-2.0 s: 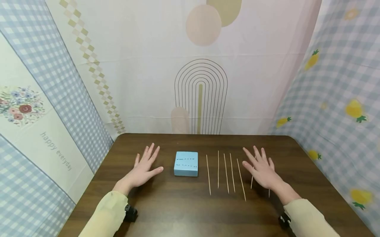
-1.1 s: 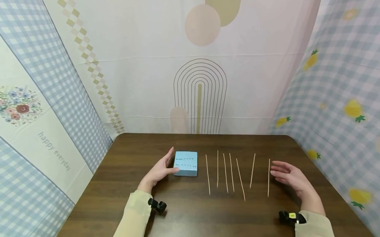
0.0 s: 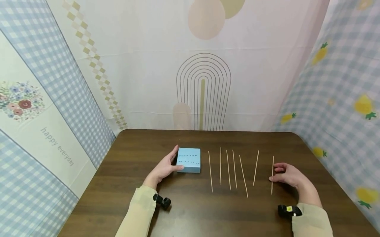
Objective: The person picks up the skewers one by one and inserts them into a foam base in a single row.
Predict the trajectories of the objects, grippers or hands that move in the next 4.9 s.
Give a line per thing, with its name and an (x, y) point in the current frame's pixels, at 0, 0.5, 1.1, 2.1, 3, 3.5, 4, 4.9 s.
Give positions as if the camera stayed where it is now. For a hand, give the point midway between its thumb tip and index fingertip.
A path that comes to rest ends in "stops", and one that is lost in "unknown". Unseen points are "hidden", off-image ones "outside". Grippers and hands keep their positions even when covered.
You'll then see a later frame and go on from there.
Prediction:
thin wooden skewer: (273, 175) (272, 176) (271, 177) (273, 170) (266, 153) (260, 147) (236, 143) (192, 139)
right hand: (273, 171) (273, 172) (273, 174) (272, 170) (264, 154) (257, 151) (232, 150) (188, 148)

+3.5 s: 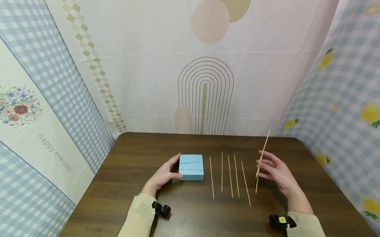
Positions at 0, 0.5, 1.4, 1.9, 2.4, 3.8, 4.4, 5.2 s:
thin wooden skewer: (263, 153) (238, 148) (193, 144) (188, 147) (186, 150) (183, 152) stops
right hand: (259, 157) (234, 156) (189, 153) (185, 155) (184, 156) (183, 161) stops

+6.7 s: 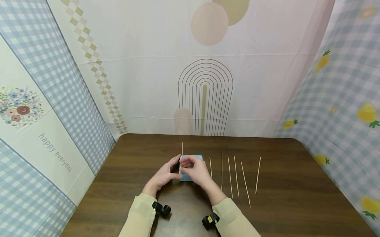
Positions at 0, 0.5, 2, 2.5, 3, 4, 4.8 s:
right hand: (181, 165) (181, 166) (242, 162) (258, 166) (261, 169) stops

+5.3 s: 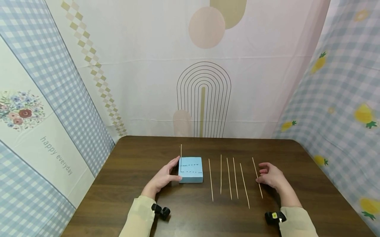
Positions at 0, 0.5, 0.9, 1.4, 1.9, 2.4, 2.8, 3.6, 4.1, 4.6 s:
thin wooden skewer: (258, 178) (258, 178) (259, 177) (260, 174) (256, 167) (249, 159) (245, 154) (214, 146) (196, 148) (189, 150)
right hand: (259, 172) (259, 172) (261, 171) (260, 169) (257, 163) (251, 153) (245, 151) (210, 150) (192, 155) (187, 156)

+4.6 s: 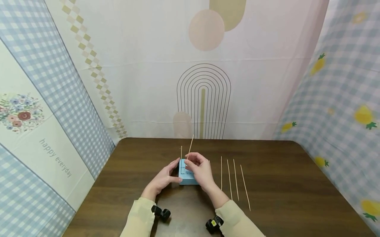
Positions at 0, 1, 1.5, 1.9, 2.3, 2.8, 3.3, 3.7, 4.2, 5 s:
thin wooden skewer: (189, 153) (187, 156) (186, 157) stops
right hand: (187, 158) (185, 163) (184, 166) (184, 168) (184, 169) (183, 169) (183, 169) (183, 169) (184, 167) (240, 171)

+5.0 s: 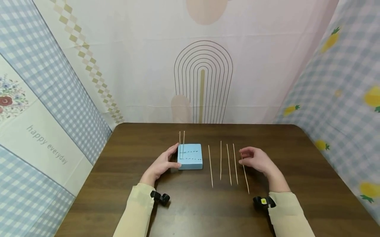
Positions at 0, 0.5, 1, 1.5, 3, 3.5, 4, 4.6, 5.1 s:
thin wooden skewer: (245, 171) (245, 171) (244, 172) (245, 171) (246, 156) (242, 156) (232, 145) (205, 134) (195, 139)
right hand: (240, 156) (244, 164) (244, 165) (245, 164) (244, 146) (241, 150) (231, 147) (200, 143) (191, 146)

